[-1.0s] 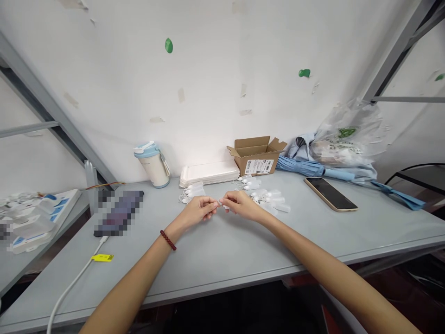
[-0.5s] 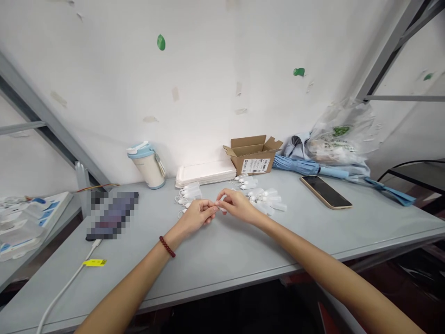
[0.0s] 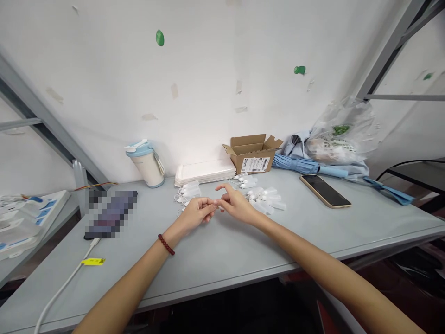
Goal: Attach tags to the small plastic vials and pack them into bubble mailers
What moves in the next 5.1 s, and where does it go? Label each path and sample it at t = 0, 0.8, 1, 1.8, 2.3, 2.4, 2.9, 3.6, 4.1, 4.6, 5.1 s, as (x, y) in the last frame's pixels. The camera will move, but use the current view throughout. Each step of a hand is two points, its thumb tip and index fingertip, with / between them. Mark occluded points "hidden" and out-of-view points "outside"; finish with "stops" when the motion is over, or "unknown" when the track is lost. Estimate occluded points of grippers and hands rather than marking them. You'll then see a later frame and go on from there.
small clear plastic vial with white cap and ring: (217, 202) (216, 202) (217, 203) (192, 199) (193, 199) (193, 199) hidden hidden hidden hidden hidden
small clear plastic vial with white cap and ring: (249, 184) (249, 184) (249, 184) (249, 184) (246, 186) (246, 185) (243, 182) (219, 193) (220, 195) (221, 199) (220, 200)
left hand: (219, 205)/(216, 212) (215, 203)/(211, 211) (218, 208)/(216, 212) (185, 201)/(179, 206) (177, 181)/(172, 194) (173, 178)/(171, 191) (205, 191)/(202, 202) (209, 194)/(212, 196) (210, 197)/(215, 197) (213, 203)/(215, 213) (214, 205)/(214, 217)
right hand: (216, 201)/(215, 192) (215, 202)/(216, 196) (215, 203)/(214, 198) (250, 183)/(246, 181) (249, 186)/(246, 186) (249, 186)/(246, 187) (242, 182)/(238, 180) (225, 195)/(221, 192) (226, 196)/(220, 194) (225, 199)/(220, 198) (225, 201)/(220, 201)

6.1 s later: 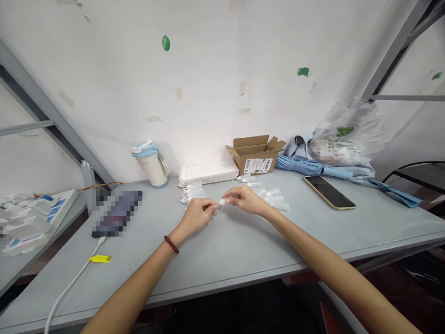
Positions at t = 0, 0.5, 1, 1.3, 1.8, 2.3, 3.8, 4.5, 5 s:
small clear plastic vial with white cap and ring: (224, 201) (222, 203) (222, 197) (222, 202) (222, 201) (222, 197) (223, 195) (195, 201) (196, 202)
left hand: (219, 205)/(219, 212) (220, 207)/(220, 213) (217, 202)/(216, 203) (214, 206)/(218, 210) (214, 205)/(218, 209) (215, 203)/(218, 203) (216, 200)/(218, 202) (187, 202)/(183, 209) (186, 186)/(187, 194)
right hand: (226, 200)/(222, 201) (224, 202)/(220, 202) (224, 196)/(221, 195) (224, 200)/(221, 201) (224, 200)/(220, 201) (224, 197)/(221, 196) (226, 194)/(223, 192) (251, 185)/(249, 183) (250, 184)/(245, 182)

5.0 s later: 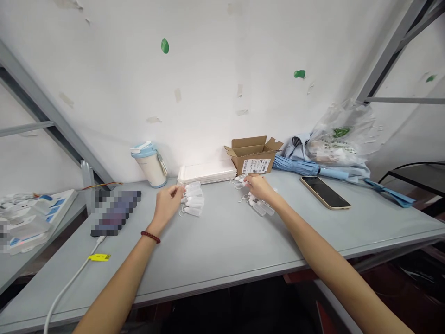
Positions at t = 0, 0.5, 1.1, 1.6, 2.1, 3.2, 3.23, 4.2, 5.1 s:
small clear plastic vial with white cap and ring: (248, 184) (221, 196) (220, 199) (217, 201) (216, 201) (216, 208) (216, 208) (217, 208) (214, 196)
left hand: (185, 186)/(186, 194) (209, 199)/(211, 193) (214, 201)/(216, 205) (213, 201)/(215, 207) (213, 201)/(214, 210) (216, 211)/(213, 222) (216, 211)/(213, 222) (215, 211)/(213, 218) (203, 200)/(200, 206)
right hand: (248, 184)/(243, 182) (225, 191)/(219, 194) (217, 203)/(219, 203) (218, 197)/(223, 206) (218, 198)/(224, 207) (216, 209)/(224, 217) (216, 209)/(223, 217) (215, 208)/(216, 210) (227, 189)/(227, 189)

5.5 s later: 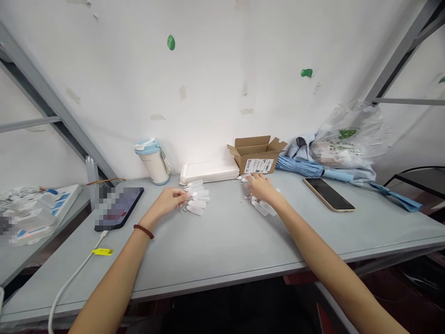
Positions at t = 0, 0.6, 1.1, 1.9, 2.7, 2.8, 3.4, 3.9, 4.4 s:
small clear plastic vial with white cap and ring: (246, 180) (244, 181) (245, 183) (219, 194) (220, 193) (220, 194) (218, 196) (218, 198) (218, 201)
left hand: (192, 196)/(187, 202) (181, 186)/(181, 192) (186, 185)/(186, 192) (208, 195)/(208, 193) (211, 195)/(209, 201) (210, 194)/(210, 199) (209, 194)/(210, 199) (211, 196)/(210, 202) (214, 200)/(212, 207)
right hand: (249, 185)/(247, 180) (252, 184)/(248, 182) (255, 185)/(250, 185) (223, 191)/(221, 196) (225, 187)/(222, 195) (225, 187)/(221, 196) (223, 189)/(221, 199) (222, 191)/(222, 200) (222, 195)/(218, 198)

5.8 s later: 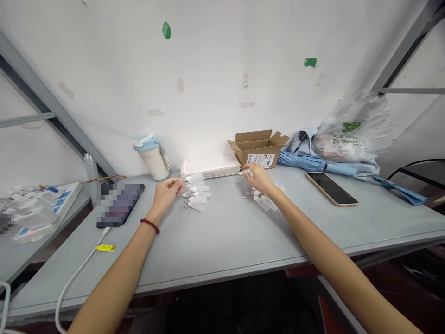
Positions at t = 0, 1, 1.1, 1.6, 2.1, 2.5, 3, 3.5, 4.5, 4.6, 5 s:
small clear plastic vial with white cap and ring: (246, 173) (244, 176) (243, 176) (240, 183) (222, 188) stops
left hand: (185, 180)/(185, 185) (186, 183)/(187, 180) (187, 184)/(189, 181) (193, 188)/(197, 186) (206, 194)/(207, 190) (207, 192)/(208, 190) (207, 192)/(208, 190) (206, 192)/(208, 188) (207, 192)/(208, 188) (207, 192)/(209, 191) (207, 193)/(210, 194)
right hand: (243, 173)/(242, 170) (246, 181)/(243, 175) (244, 183)/(242, 177) (243, 184)/(242, 185) (224, 189)/(223, 187) (225, 185)/(224, 189) stops

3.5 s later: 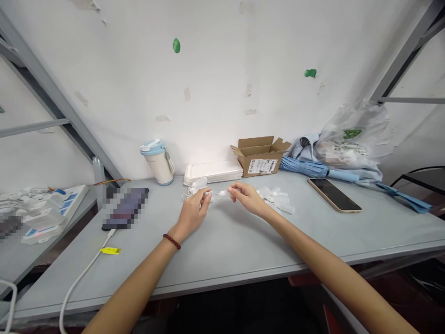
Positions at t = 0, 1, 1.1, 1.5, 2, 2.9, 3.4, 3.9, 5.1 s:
left hand: (211, 195)/(212, 192) (211, 196)/(212, 192) (211, 196)/(213, 194) (211, 196)/(214, 198) (212, 196)/(216, 197) (215, 193)/(216, 196) (216, 197)/(215, 203) stops
right hand: (228, 188)/(229, 196) (229, 186)/(230, 194) (229, 185)/(231, 194) (228, 188)/(229, 196) (228, 187)/(229, 195) (228, 187)/(229, 195) (226, 190)/(231, 201) stops

